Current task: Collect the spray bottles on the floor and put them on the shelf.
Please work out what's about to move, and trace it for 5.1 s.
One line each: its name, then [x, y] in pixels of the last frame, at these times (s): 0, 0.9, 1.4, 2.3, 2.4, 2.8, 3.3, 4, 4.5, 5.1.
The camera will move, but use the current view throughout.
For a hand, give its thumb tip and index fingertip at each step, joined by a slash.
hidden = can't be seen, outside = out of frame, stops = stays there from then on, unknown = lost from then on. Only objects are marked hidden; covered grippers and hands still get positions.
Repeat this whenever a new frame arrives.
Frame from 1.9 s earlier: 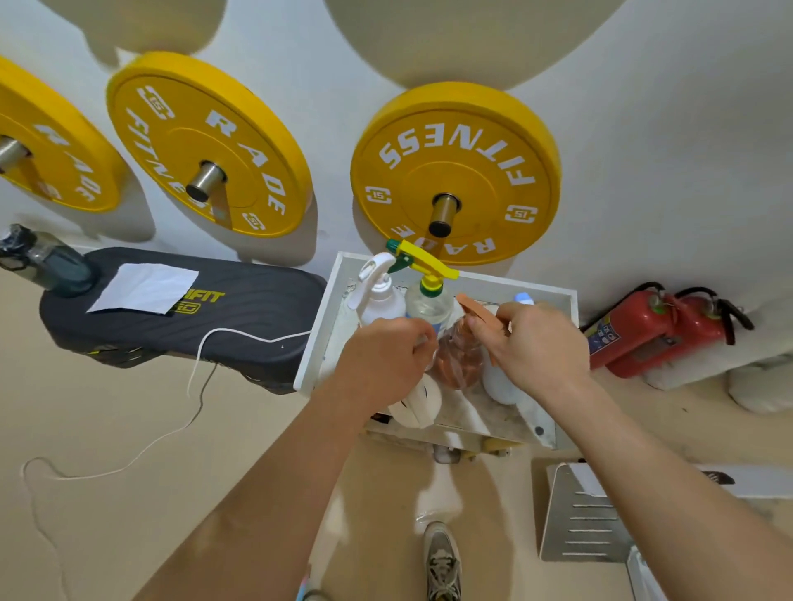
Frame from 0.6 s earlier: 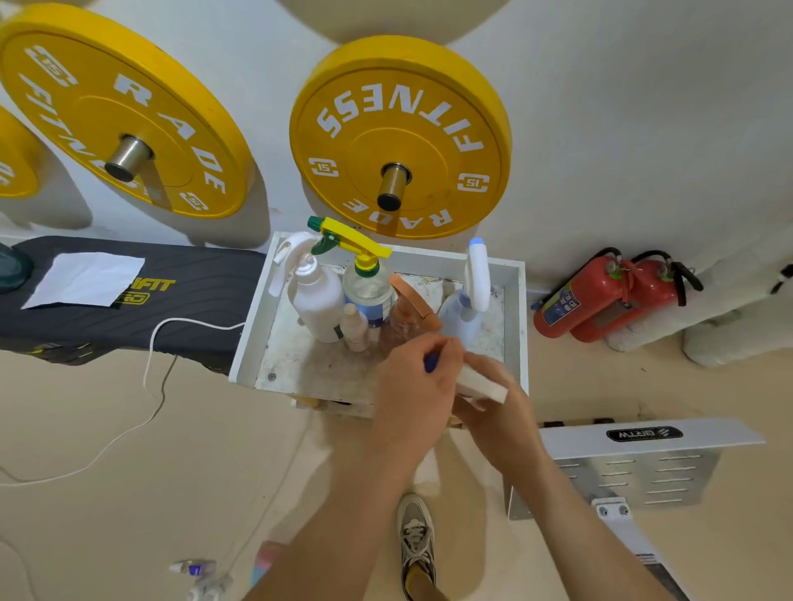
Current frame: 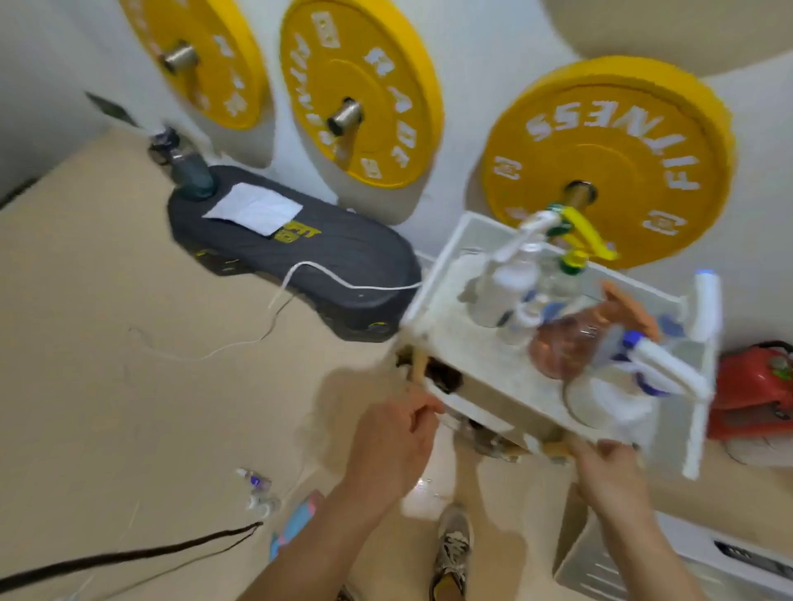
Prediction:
blue and pink spray bottle: [295, 527] [295, 527] [310, 509] [264, 497] [267, 498] [245, 464] [250, 415] [516, 364] [500, 339] [488, 342]
small clear mister with purple label: [255, 480] [255, 480] [255, 480] [248, 474] [256, 471] [257, 428] [314, 365] [580, 362] [543, 351] [532, 364]
small white mister bottle: [268, 504] [268, 504] [263, 500] [247, 517] [246, 514] [232, 476] [229, 387] [475, 325] [478, 305] [471, 301]
small white mister bottle: [255, 503] [255, 503] [257, 504] [246, 527] [244, 528] [231, 504] [186, 426] hidden hidden [441, 291]
left hand: [431, 414]/[450, 416] [254, 512]/[241, 500] [253, 503]/[248, 494] [236, 527]/[233, 516] [233, 527]/[232, 516] [223, 488]/[215, 477] [188, 422]/[184, 394] [449, 319]/[481, 304] [490, 315]/[488, 287] [479, 340]/[502, 285]
right hand: [557, 436]/[567, 450] [276, 534]/[273, 504] [306, 523]/[309, 501] [247, 511]/[255, 485] [249, 511]/[261, 487] [236, 462]/[244, 450] [228, 415]/[266, 374] [484, 374]/[542, 339] [468, 344]/[531, 319] [464, 336]/[511, 338]

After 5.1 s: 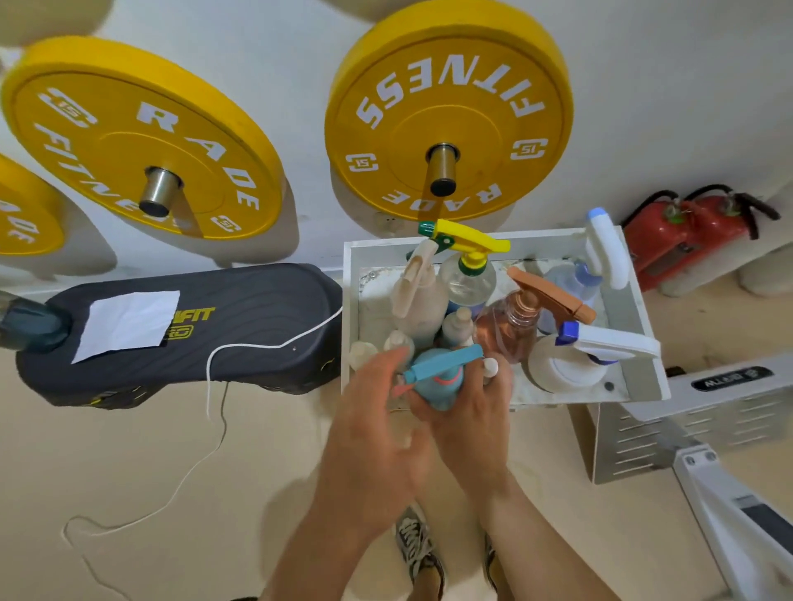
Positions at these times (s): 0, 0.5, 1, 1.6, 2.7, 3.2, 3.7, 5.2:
white spray bottle with dark blue nozzle: [570, 358] [570, 358] [570, 358] [570, 358] [570, 358] [570, 358] [570, 358] [503, 219]
clear spray bottle with yellow-green trigger: [468, 279] [468, 279] [468, 279] [429, 238] [588, 234] [582, 242] [564, 255] [564, 255]
pale blue spray bottle with white trigger: [579, 280] [579, 280] [579, 280] [586, 283] [627, 248] [633, 228] [684, 217] [684, 217]
blue and pink spray bottle: [437, 377] [441, 387] [465, 365] stops
left hand: [428, 421]/[419, 350] [422, 378]/[428, 349] [399, 271]/[404, 269] [513, 221]/[482, 231] [614, 191]/[596, 163] [604, 198]/[581, 158] [563, 186]/[551, 167] [586, 289]/[562, 297]
right hand: [411, 386]/[456, 358] [477, 414]/[473, 343] [664, 355]/[654, 309] [601, 238]/[602, 229] [620, 198]/[614, 207] [615, 224]/[616, 216] [652, 194]/[689, 146] [506, 151]/[542, 160]

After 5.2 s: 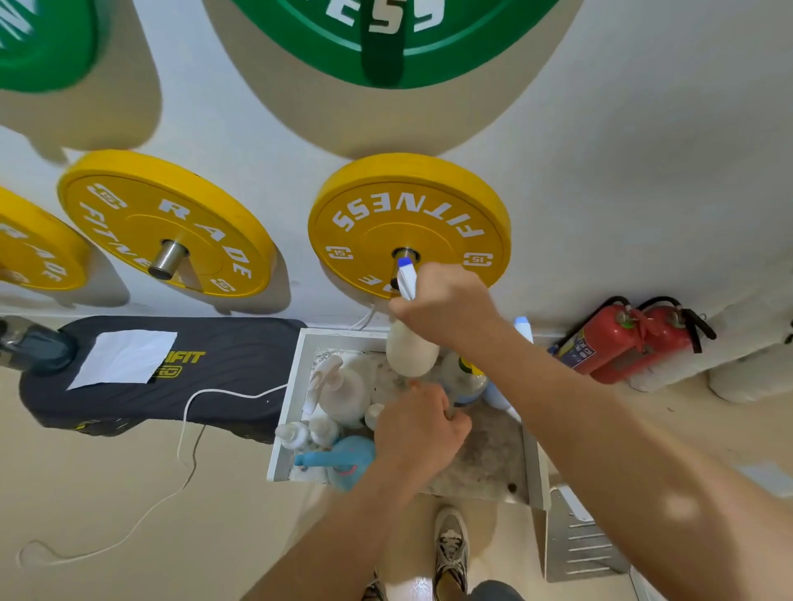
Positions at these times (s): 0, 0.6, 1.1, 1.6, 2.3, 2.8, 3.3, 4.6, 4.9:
copper translucent spray bottle: hidden [454, 412] [521, 433] [536, 448] [521, 436] [462, 428] stops
white spray bottle with dark blue nozzle: [411, 337] [413, 366] [413, 358] stops
white spray bottle with white trigger: [342, 393] [342, 393] [342, 393] [342, 393] [342, 393] [347, 393] [365, 361] [357, 351] [357, 351]
left hand: [460, 408]/[445, 410] [475, 438]/[460, 451] [512, 409]/[527, 383] [558, 460]/[558, 400] [519, 417]/[508, 411] [343, 375]/[317, 347] [358, 330]/[382, 328] [348, 478]/[342, 435] [330, 456]/[344, 440]
right hand: [399, 297]/[424, 308] [400, 322]/[414, 301] [551, 415]/[525, 388] [526, 414]/[518, 418] [538, 408]/[523, 408] [451, 363]/[442, 332] [408, 348]/[385, 321] [344, 389]/[319, 361] [335, 481]/[336, 450]

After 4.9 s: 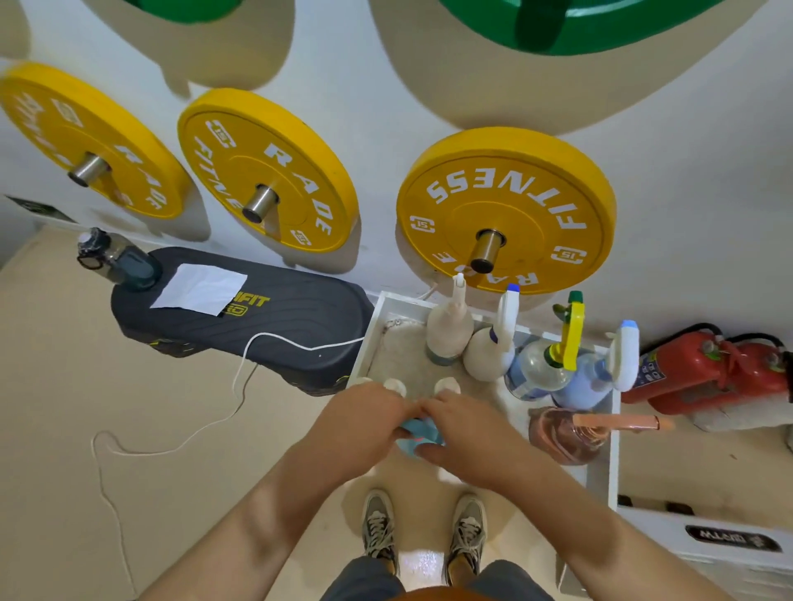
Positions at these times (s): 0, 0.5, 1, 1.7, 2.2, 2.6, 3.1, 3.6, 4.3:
blue and pink spray bottle: [419, 435] [370, 308] [403, 323] stops
small clear mister with purple label: [460, 437] [460, 437] [460, 437] [460, 437] [460, 437] [460, 437] [460, 437] [455, 427] [397, 381]
small white mister bottle: [394, 388] [394, 388] [394, 388] [390, 392] [404, 362] stops
small white mister bottle: [362, 384] [362, 384] [362, 384] [365, 391] [379, 352] stops
small white mister bottle: [447, 388] [447, 388] [447, 388] [447, 388] [447, 388] [447, 388] [447, 388] [429, 395] [378, 373]
left hand: [410, 417]/[421, 405] [389, 289]/[381, 303] [399, 289]/[402, 292] [366, 409]/[373, 374] [375, 346]/[378, 333] [381, 348]/[381, 326] [423, 397]/[438, 380] [423, 395]/[426, 379] [379, 370]/[378, 355]
right hand: [412, 441]/[413, 413] [365, 347]/[374, 337] [446, 290]/[448, 271] [394, 394]/[390, 374] [420, 394]/[412, 383] [403, 385]/[401, 369] [449, 420]/[468, 389] [459, 411]/[457, 398] [388, 384]/[397, 365]

